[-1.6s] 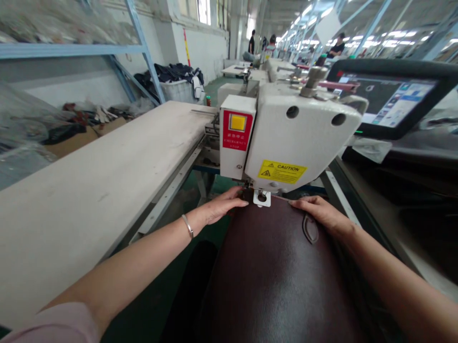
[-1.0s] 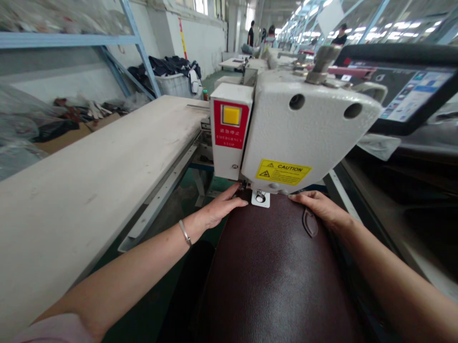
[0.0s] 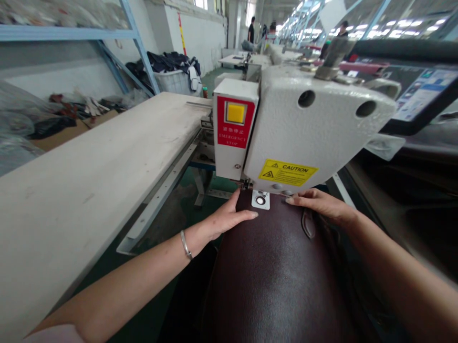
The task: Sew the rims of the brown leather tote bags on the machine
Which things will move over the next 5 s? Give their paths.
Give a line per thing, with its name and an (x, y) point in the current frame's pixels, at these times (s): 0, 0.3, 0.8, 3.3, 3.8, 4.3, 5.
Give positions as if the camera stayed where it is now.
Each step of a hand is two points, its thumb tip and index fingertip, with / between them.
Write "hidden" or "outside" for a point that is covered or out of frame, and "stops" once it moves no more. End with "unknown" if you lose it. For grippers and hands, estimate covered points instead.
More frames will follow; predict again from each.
brown leather tote bag: (276, 272) (277, 273) (278, 274) outside outside (216, 285) (216, 276)
left hand: (258, 214)/(252, 188) (258, 214)/(252, 187) (257, 209)/(251, 187) (270, 286)/(242, 296) (238, 228)/(208, 232) (233, 189)/(214, 196) (230, 184)/(223, 184)
right hand: (287, 201)/(288, 203) (279, 200)/(277, 196) (278, 197)/(274, 188) (349, 299)/(324, 316) (298, 236)/(294, 237) (278, 215)/(275, 208) (277, 206)/(275, 202)

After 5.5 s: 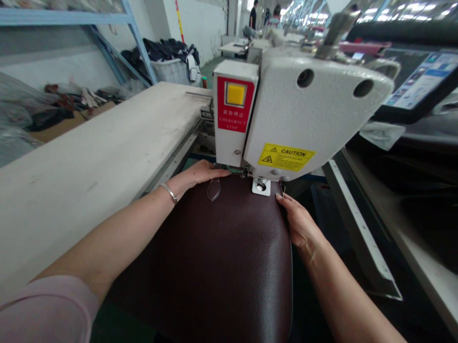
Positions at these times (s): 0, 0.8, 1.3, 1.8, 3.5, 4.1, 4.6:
brown leather tote bag: (211, 262) (217, 257) (216, 259) (217, 258) (213, 262) (246, 314) (247, 342)
left hand: (229, 173)/(221, 173) (229, 172)/(223, 171) (229, 173)/(223, 173) (229, 174)/(221, 174) (225, 177)/(212, 192) (262, 253)/(250, 244) (266, 268)/(261, 252)
right hand: (274, 195)/(272, 191) (275, 195)/(273, 189) (270, 198)/(270, 192) (268, 198)/(270, 193) (264, 217)/(266, 207) (267, 269)/(266, 244) (241, 278)/(240, 268)

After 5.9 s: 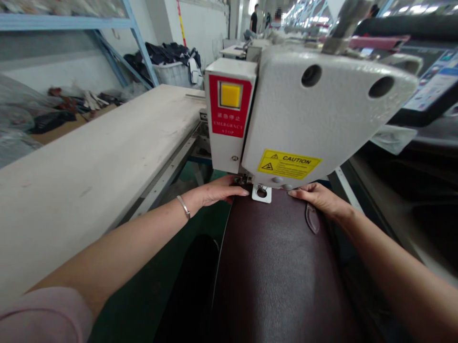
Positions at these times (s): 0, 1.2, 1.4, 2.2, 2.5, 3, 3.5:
brown leather tote bag: (283, 269) (279, 267) (280, 268) (280, 270) (279, 268) (280, 270) (279, 282)
left hand: (251, 195)/(253, 185) (260, 212)/(254, 183) (263, 214)/(252, 182) (262, 211)/(252, 181) (263, 208)/(254, 179) (261, 211)/(250, 181) (262, 221)/(259, 202)
right hand: (288, 193)/(300, 202) (286, 196)/(291, 198) unknown

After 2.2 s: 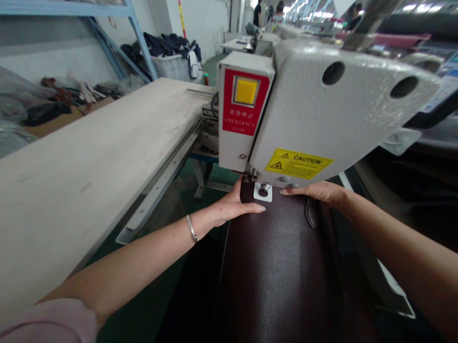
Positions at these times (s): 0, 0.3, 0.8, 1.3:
brown leather tote bag: (283, 267) (282, 265) (283, 268) (282, 278)
left hand: (266, 210)/(255, 179) (267, 206)/(257, 177) (265, 209)/(253, 179) (266, 219)/(262, 200)

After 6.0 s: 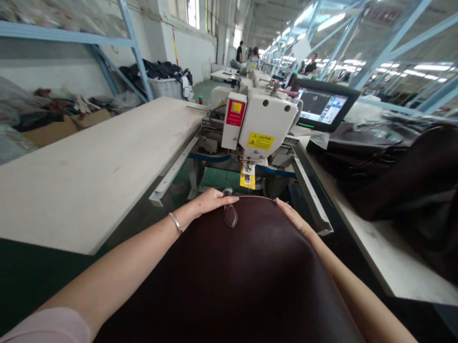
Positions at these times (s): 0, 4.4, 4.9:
brown leather tote bag: (236, 276) (213, 216) (214, 215)
left hand: (239, 200)/(219, 208) (224, 163)/(221, 166) (225, 165)/(222, 168)

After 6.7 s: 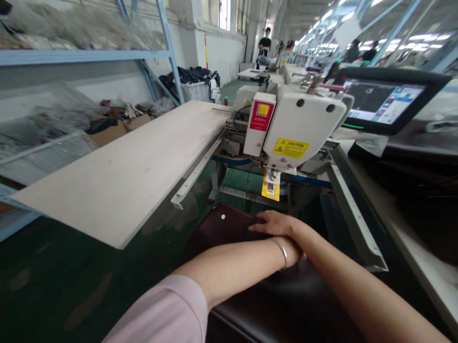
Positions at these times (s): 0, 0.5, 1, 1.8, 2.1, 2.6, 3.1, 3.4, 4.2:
brown leather tote bag: (268, 291) (264, 268) (283, 241) (282, 225) (282, 225) (283, 224) (284, 226) (282, 228) (283, 230)
left hand: (321, 257)/(314, 243) (253, 207)/(240, 206) (264, 178)/(263, 177) (261, 177)/(264, 169) (261, 177)/(263, 169) (261, 179)/(265, 169) (266, 182)/(267, 170) (269, 185)/(268, 171) (268, 185)/(267, 172)
right hand: (248, 229)/(251, 221) (285, 223)/(287, 229) (300, 186)/(310, 196) (299, 178)/(305, 189) (299, 179)/(305, 189) (298, 180)/(303, 189) (295, 180)/(297, 186) (289, 181)/(287, 184) (289, 182)/(289, 185)

